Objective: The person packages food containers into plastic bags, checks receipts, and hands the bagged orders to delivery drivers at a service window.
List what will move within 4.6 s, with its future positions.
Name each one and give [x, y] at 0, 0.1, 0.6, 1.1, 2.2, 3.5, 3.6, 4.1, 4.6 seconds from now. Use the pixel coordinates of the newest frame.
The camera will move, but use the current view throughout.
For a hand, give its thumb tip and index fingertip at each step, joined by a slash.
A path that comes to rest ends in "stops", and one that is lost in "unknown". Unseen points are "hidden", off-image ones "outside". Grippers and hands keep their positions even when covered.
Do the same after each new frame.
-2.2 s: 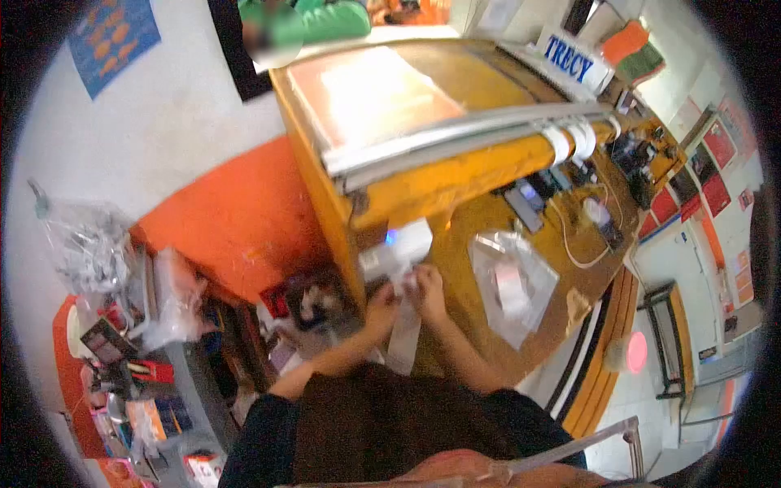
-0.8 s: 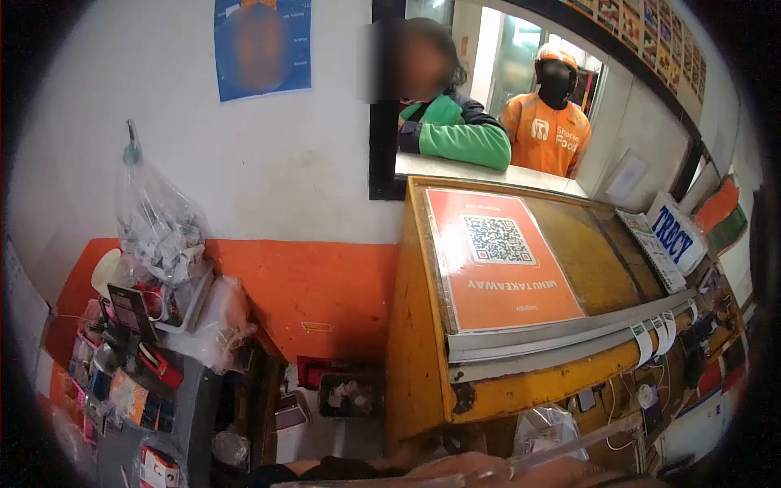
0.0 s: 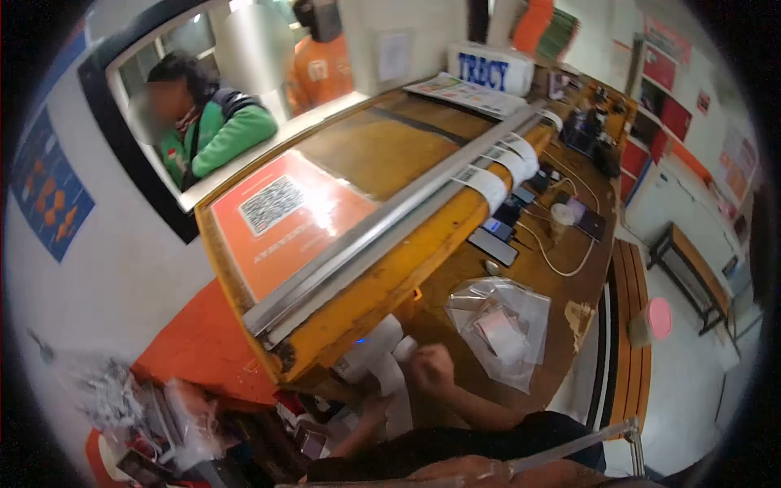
white paper receipt: [484, 185] [484, 185] [484, 185] [482, 196] [465, 216] hidden hidden hidden hidden
left hand: [399, 399]/[394, 389] [387, 394]/[396, 392] [388, 391]/[401, 390] [387, 397]/[396, 393] [378, 443]/[393, 419] unknown
right hand: [416, 361]/[419, 358] [406, 404]/[402, 396] [511, 213]/[515, 196] [504, 201]/[510, 184] [477, 219]/[466, 182] unknown

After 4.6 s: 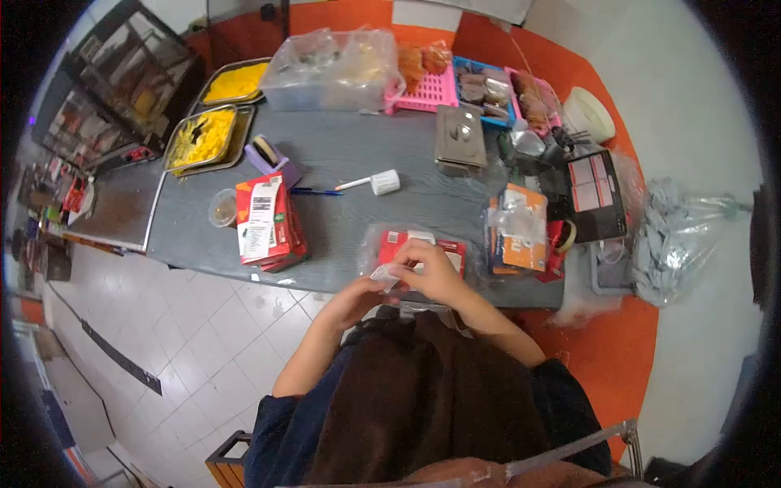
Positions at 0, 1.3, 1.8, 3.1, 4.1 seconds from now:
white paper receipt: [386, 182] [420, 210] [443, 220] stops
small white sticker label: [386, 276] hidden [251, 231] hidden hidden
lidded plastic cup of brown drink: [225, 207] [210, 207] [231, 195] [329, 243] [425, 166]
left hand: [380, 282]/[400, 272] [213, 215]/[194, 189] [219, 225]/[207, 139] [353, 261]/[315, 205] [478, 196]/[470, 160]
right hand: [394, 277]/[393, 268] [376, 230]/[384, 215] [268, 229]/[267, 217] [360, 271]/[359, 221] [578, 313]/[579, 311]

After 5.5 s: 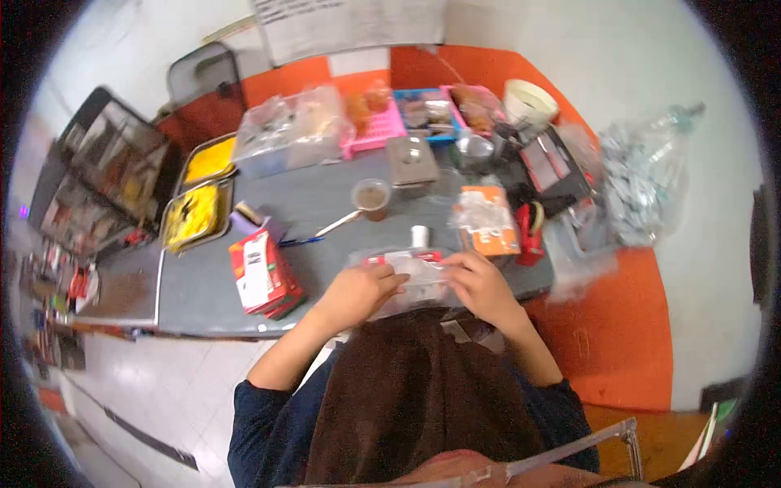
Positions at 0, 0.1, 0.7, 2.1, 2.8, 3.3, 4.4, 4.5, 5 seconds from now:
clear plastic bag: [412, 281] [390, 277] [327, 305] [350, 288] [333, 307] [321, 384] [291, 302] [265, 331] [197, 308]
left hand: [393, 296]/[400, 279] [345, 296]/[359, 277] [282, 315]/[291, 300] [342, 321]/[340, 313] [295, 329]/[281, 326] [208, 418]/[216, 426] [274, 407]/[272, 387] [237, 397]/[244, 390] [184, 355]/[188, 352]
right hand: [449, 289]/[448, 275] [425, 283]/[436, 282] [407, 315]/[402, 295] [341, 314]/[351, 312] [401, 268]/[401, 263] [480, 301]/[474, 290] [313, 230]/[322, 206] [290, 238]/[290, 227] [202, 266]/[197, 255]

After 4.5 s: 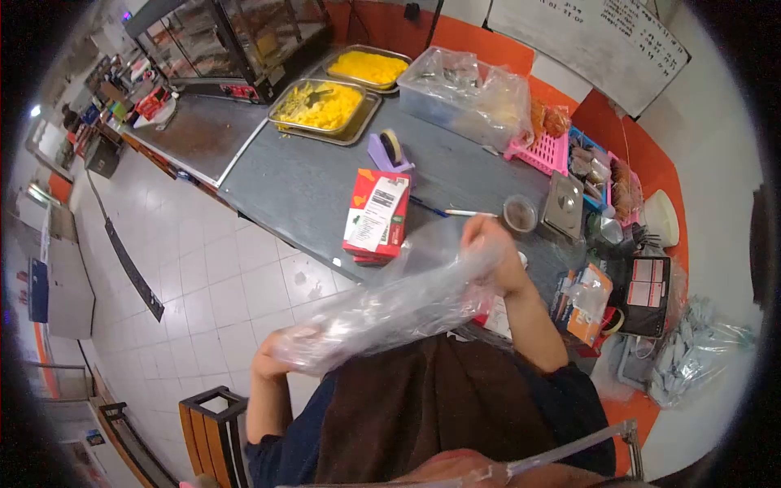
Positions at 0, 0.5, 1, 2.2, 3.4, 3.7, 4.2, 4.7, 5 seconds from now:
stack of red food boxes: [377, 215] [377, 215] [377, 215] [303, 207] [358, 243] [360, 231] [368, 225] stops
clear plastic bag: [393, 307] [285, 207] [304, 204] [318, 234] [397, 230] [398, 230] hidden hidden hidden
left hand: [309, 351]/[318, 346] [237, 243]/[243, 241] [294, 252]/[284, 249] [274, 223]/[284, 240] unknown
right hand: [487, 238]/[485, 222] [321, 170]/[320, 154] [352, 166]/[372, 158] [304, 163]/[321, 177] [403, 275]/[410, 245] [406, 259]/[424, 245] [687, 296]/[688, 293] [688, 262]/[684, 259] [678, 282]/[681, 275]

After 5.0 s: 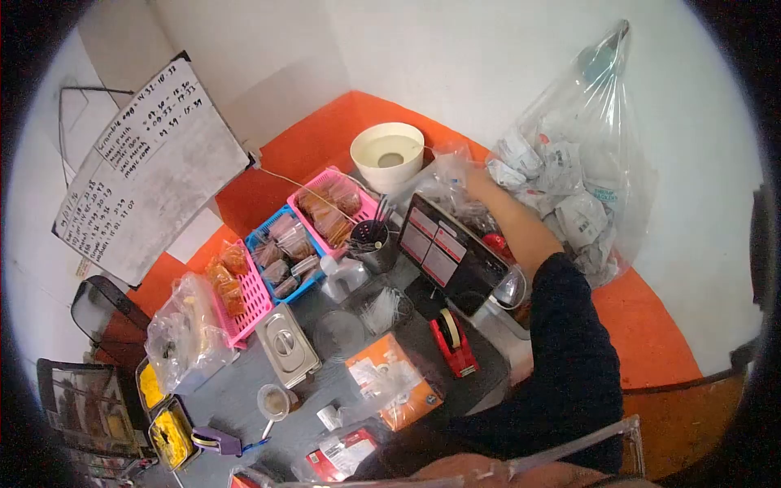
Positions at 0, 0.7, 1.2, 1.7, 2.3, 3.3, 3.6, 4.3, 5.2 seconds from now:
stack of red food boxes: [250, 481] [250, 481] [250, 481] [250, 481] [250, 481] outside outside outside [278, 481]
clear plastic bag: hidden hidden [264, 486] outside outside outside outside outside outside
plastic-wrapped black cutlery: hidden hidden [465, 179] outside outside hidden hidden hidden hidden
right hand: [458, 178]/[454, 166] [464, 187]/[464, 182] [473, 159]/[477, 154] outside outside [203, 476]/[209, 477] outside outside [355, 330]/[351, 321]

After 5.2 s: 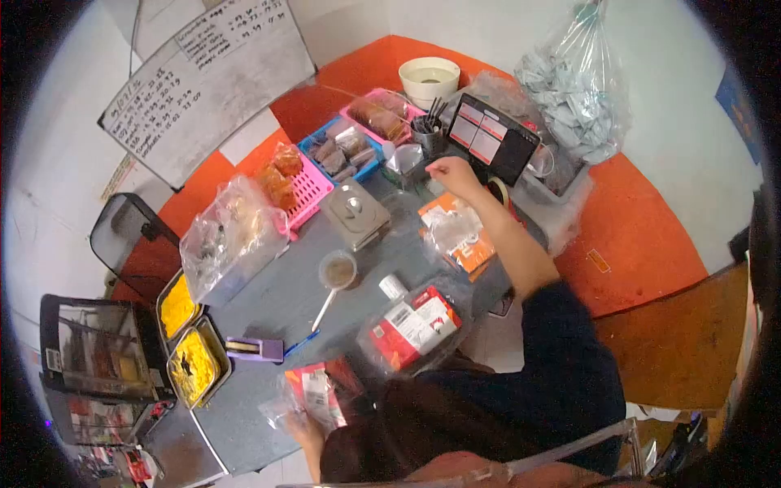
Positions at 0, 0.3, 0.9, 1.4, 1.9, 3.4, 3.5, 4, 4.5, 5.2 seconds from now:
stack of red food boxes: [323, 390] [332, 381] [328, 377] [324, 373] [322, 369] [326, 372] [326, 372] [326, 371] [324, 374] [330, 378]
clear plastic bag: [307, 400] [318, 389] [320, 388] [335, 396] [302, 392] [313, 404] [312, 405] [315, 404] [315, 404] [333, 383]
thin white cable tie: hidden hidden [409, 157] [317, 383] hidden [317, 392] [316, 392] [316, 391] [318, 390] hidden
left hand: [301, 412]/[290, 407] [318, 393]/[303, 391] [322, 392]/[316, 389] [323, 395]/[317, 389] [314, 391]/[311, 386] [320, 396]/[315, 389] [321, 396]/[316, 390] [321, 396]/[314, 389] [314, 395]/[310, 393] [312, 382]/[309, 382]
right hand: [432, 173]/[428, 167] [430, 194]/[424, 193] [411, 160]/[411, 155] [321, 381]/[320, 379] [334, 412]/[331, 406] [326, 394]/[321, 391] [327, 394]/[322, 390] [326, 393]/[318, 391] [331, 394]/[334, 393] [466, 164]/[462, 155]

